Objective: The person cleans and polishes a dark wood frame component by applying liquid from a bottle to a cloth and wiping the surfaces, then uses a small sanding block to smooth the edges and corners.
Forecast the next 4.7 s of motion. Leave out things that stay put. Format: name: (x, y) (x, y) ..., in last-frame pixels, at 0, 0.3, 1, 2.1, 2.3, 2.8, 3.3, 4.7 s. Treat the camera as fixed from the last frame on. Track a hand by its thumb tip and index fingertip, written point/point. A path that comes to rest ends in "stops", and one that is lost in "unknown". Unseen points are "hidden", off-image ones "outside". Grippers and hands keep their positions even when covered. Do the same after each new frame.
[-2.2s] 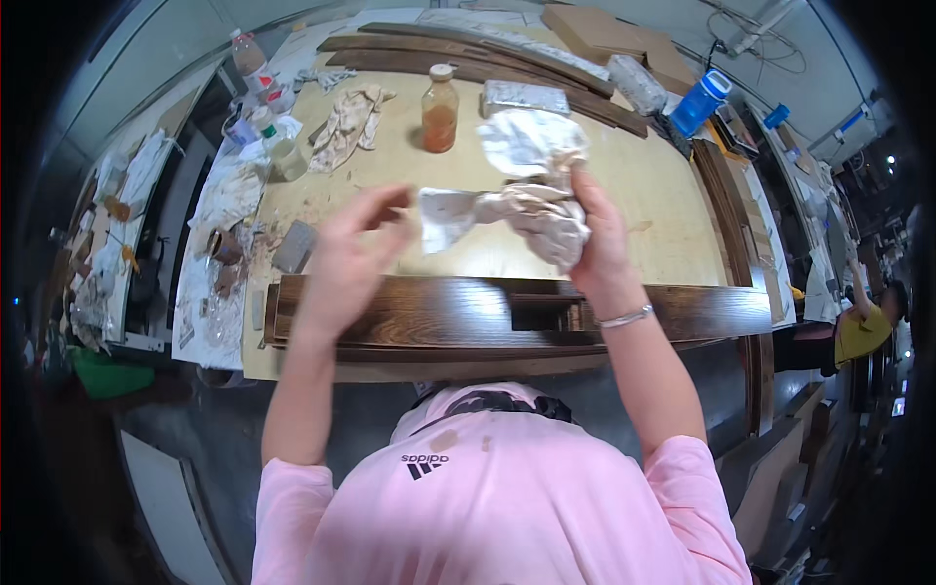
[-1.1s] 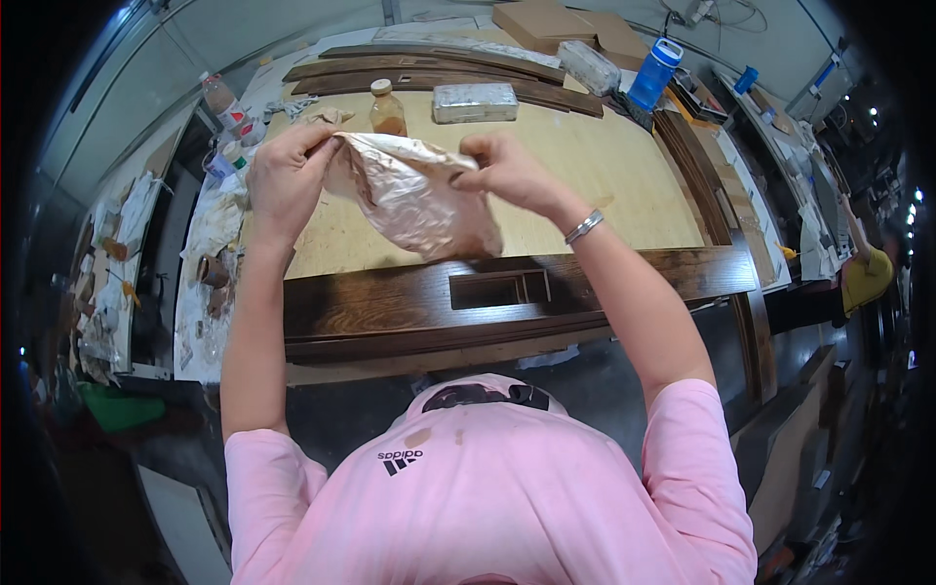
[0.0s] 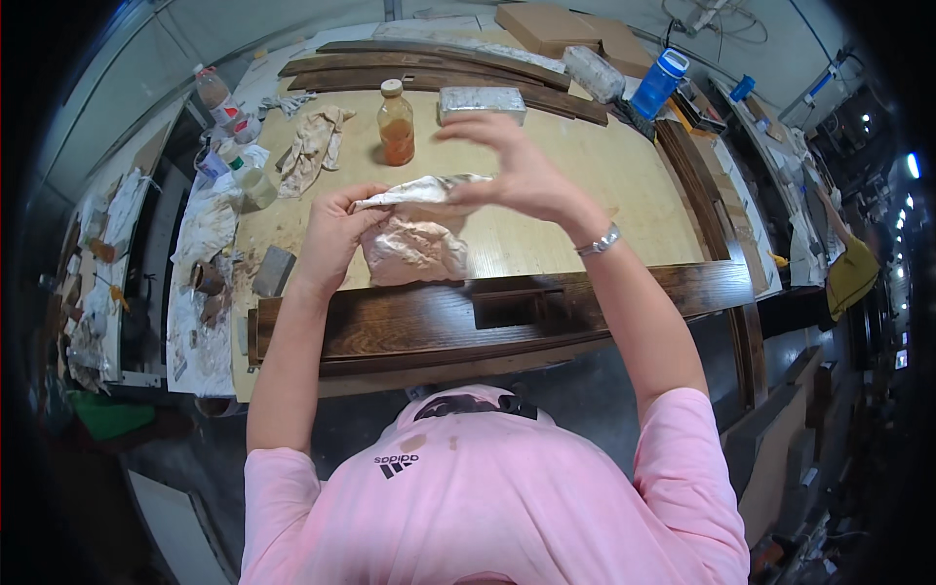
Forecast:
stained white cloth: (415, 231) (403, 228) (319, 249) (329, 239) (332, 240) (224, 274) (250, 347) (461, 316)
bottle of orange liquid: (395, 126) (395, 126) (404, 128) (389, 168) (389, 170) (402, 135) (394, 139) (394, 139)
left hand: (381, 210)/(393, 192) (360, 224)/(367, 213) (300, 258)/(307, 235) (312, 234)/(320, 191) (316, 236)/(325, 193) (199, 286)/(187, 247) (232, 371)/(218, 322) (476, 300)/(478, 279)
right hand: (456, 174)/(454, 140) (413, 178)/(413, 176) (408, 138)/(432, 113) (409, 176)/(390, 148) (406, 178)/(392, 153) (396, 144)/(408, 108) (438, 207)/(437, 168) (559, 327)/(549, 274)

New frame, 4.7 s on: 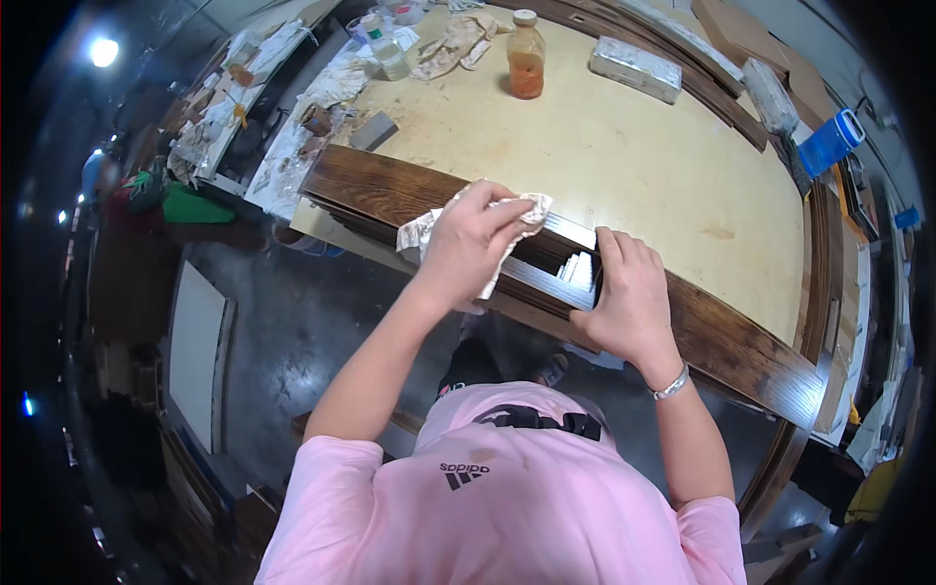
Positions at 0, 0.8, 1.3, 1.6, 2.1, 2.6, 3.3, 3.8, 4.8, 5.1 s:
stained white cloth: (490, 234) (339, 213) (338, 243) (321, 254) (320, 238) (540, 324) (694, 329) (742, 421) (809, 381) (807, 372)
dark wood plank with slot: (570, 266) (529, 249) (510, 237) (492, 231) (507, 235) (521, 240) (571, 262) (592, 268) (651, 290) (661, 293)
left hand: (513, 226)/(525, 206) (325, 184)/(327, 169) (296, 197)/(290, 180) (295, 201)/(298, 192) (297, 213)/(288, 184) (529, 350)/(541, 342) (492, 201)/(503, 181) (496, 206)/(505, 190) (458, 191)/(466, 177) (459, 188)/(464, 174)
right hand: (587, 303)/(602, 239) (583, 303)/(596, 230) (583, 309)/(599, 234) (566, 301)/(581, 220) (566, 301)/(587, 221) (563, 288)/(586, 221) (754, 329)/(763, 297) (770, 344)/(765, 342) (714, 386)/(753, 316) (727, 373)/(751, 314)

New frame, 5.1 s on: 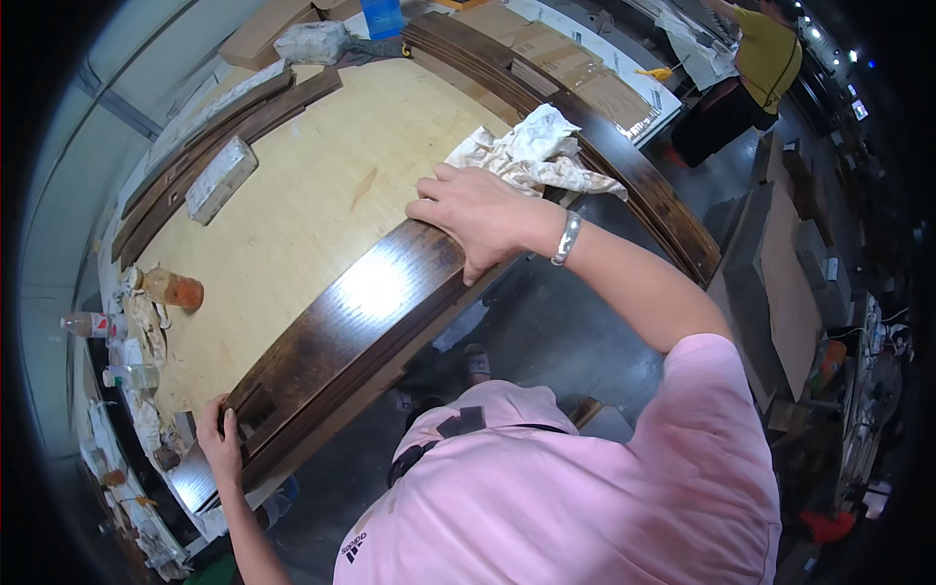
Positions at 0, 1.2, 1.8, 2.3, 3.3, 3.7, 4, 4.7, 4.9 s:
stained white cloth: (529, 154) (590, 186) (587, 169) (585, 156) (576, 174) (431, 295) (620, 194) (284, 474) (218, 482)
dark wood plank with slot: (366, 297) (321, 350) (302, 354) (308, 358) (367, 288) (362, 291) (364, 296) (255, 415) (257, 414)
left hand: (230, 411)/(224, 399) (257, 395)/(250, 390) (250, 386)/(242, 381) (246, 403)/(239, 402) (226, 407)/(221, 397) (223, 409)/(219, 398) (227, 402)/(221, 392) (271, 462)/(223, 438) (211, 465)/(175, 444)
right hand: (473, 260)/(423, 210) (529, 218)/(514, 196) unknown

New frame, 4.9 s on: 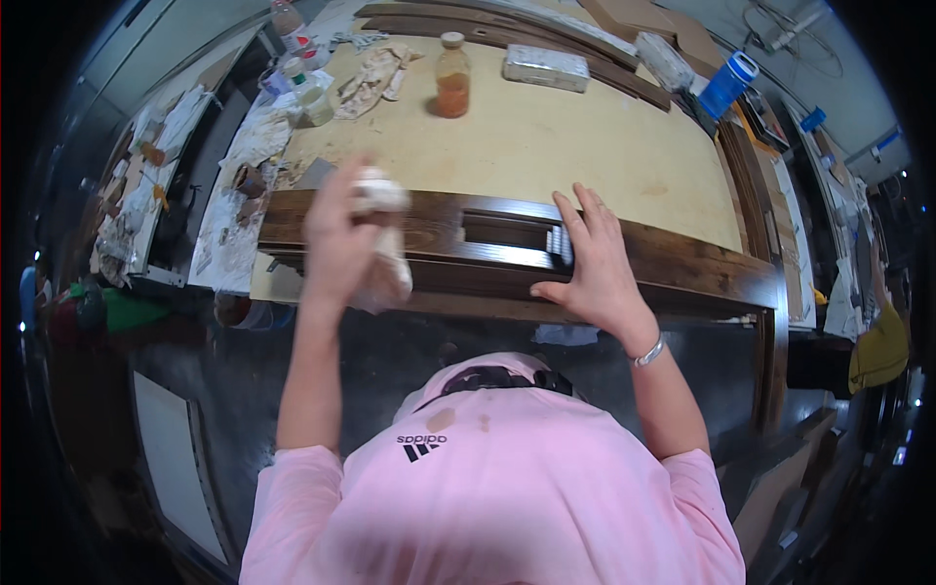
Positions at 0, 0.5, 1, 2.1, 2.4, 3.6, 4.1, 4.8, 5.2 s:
stained white cloth: (380, 241) (266, 266) (310, 255) (529, 252) (521, 254) (485, 238) (254, 283) (247, 309) (291, 329)
dark wood plank with slot: (526, 237) (512, 241) (522, 189) (775, 239) (767, 235) (765, 222) hidden hidden hidden
small thin sanding block: hidden hidden hidden hidden hidden hidden (269, 235) (318, 252) (356, 198)
left hand: (392, 222)/(388, 166) (229, 235)/(229, 220) (292, 235)/(289, 210) (540, 220)/(548, 205) (528, 227)/(536, 209) (466, 202)/(471, 167) (243, 244)/(245, 234) (252, 259)/(271, 245) (340, 303)/(348, 263)
right hand: (542, 284)/(562, 200) (563, 282)/(549, 228) (570, 189)/(597, 188) (782, 253)/(785, 261) (769, 242)/(776, 251) (783, 232)/(783, 231) (680, 204)/(680, 191) (266, 231)/(264, 222) (303, 207)/(297, 192)

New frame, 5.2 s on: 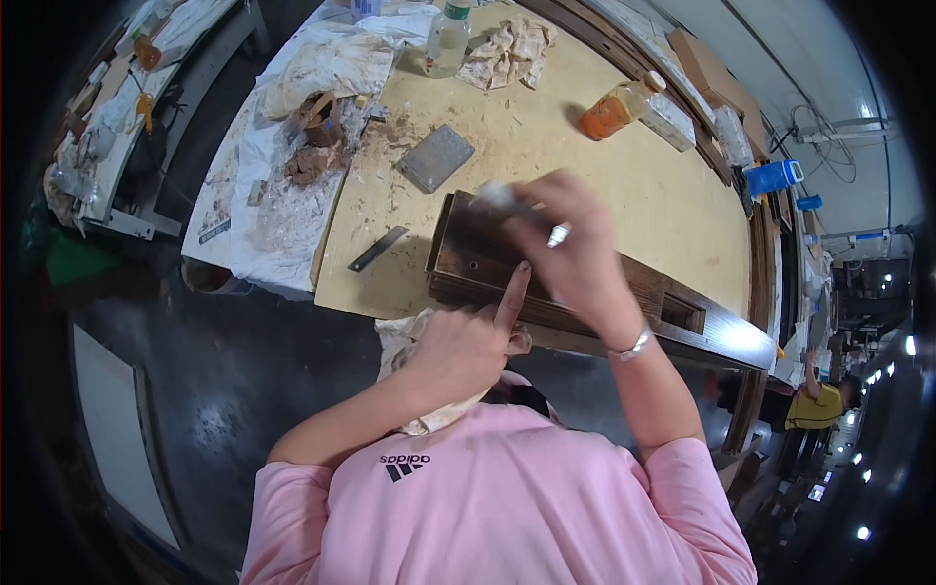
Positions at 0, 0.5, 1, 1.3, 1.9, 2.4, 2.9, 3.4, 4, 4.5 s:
stained white cloth: (409, 366) (417, 368) (414, 366) (434, 384) (412, 247) (384, 190) (459, 179) (535, 192) (575, 224) (607, 253)
small thin sanding block: (512, 208) (443, 244) (493, 188) (463, 189) (670, 252) (641, 242) (642, 237) (549, 205) (647, 252) (670, 272)
left hand: (498, 343)/(511, 295) (503, 337)/(515, 260) (501, 333)/(515, 261) (494, 332)/(512, 263) (423, 183)/(427, 126) (390, 175)/(395, 155) (452, 185)/(464, 162) (497, 200)/(505, 173) (556, 238)/(581, 211) (610, 258)/(617, 236)
right hand: (518, 228)/(515, 202) (471, 233)/(448, 213) (483, 195)/(496, 193) (485, 200)/(503, 203) (678, 252)/(673, 251) (654, 246)/(648, 248) (656, 245)/(649, 247) (583, 221)/(593, 222) (681, 275)/(684, 281) (719, 299)/(717, 302)

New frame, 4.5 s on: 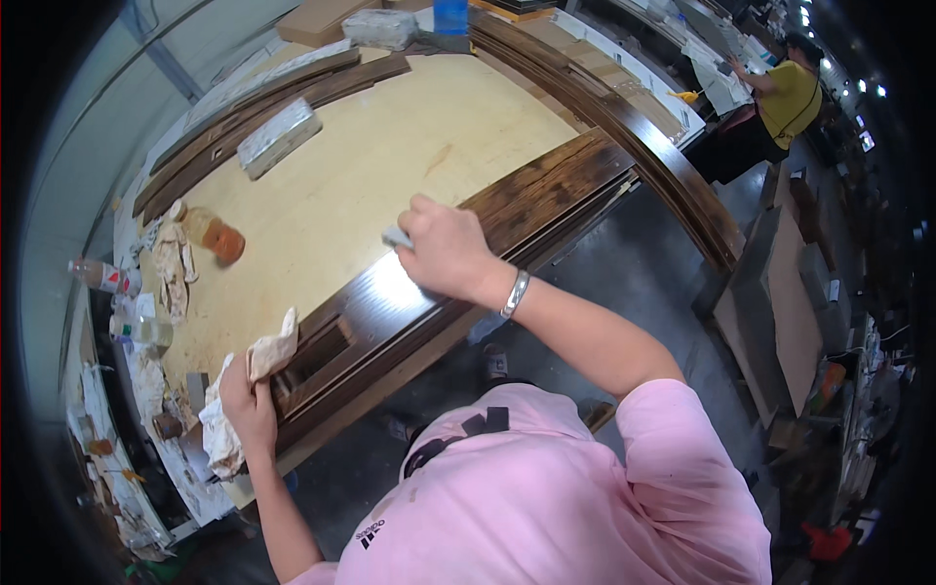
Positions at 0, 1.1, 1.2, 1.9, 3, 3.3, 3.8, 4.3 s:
stained white cloth: (252, 377) (240, 382) (241, 383) (249, 366) (190, 491) (207, 428) (210, 444) (245, 433)
dark wood plank with slot: (388, 292) (432, 257) (433, 257) (384, 292) (344, 332) stops
small thin sanding block: (399, 238) (625, 171) (619, 179) (494, 262) (324, 382) (494, 288) (274, 392) (211, 452)
left hand: (259, 374)/(250, 353) (240, 381)/(234, 367) (240, 381)/(234, 366) (250, 372)/(242, 357) (176, 508)/(162, 495) (183, 435)/(158, 409) (269, 440)/(234, 414) (213, 458)/(202, 454)
right hand: (407, 233)/(423, 229) (625, 180)/(629, 167) (616, 185)/(621, 172) (492, 268)/(496, 253) (335, 394)/(332, 386) (488, 299)/(503, 289) (276, 400)/(266, 354) (253, 419)/(226, 385)

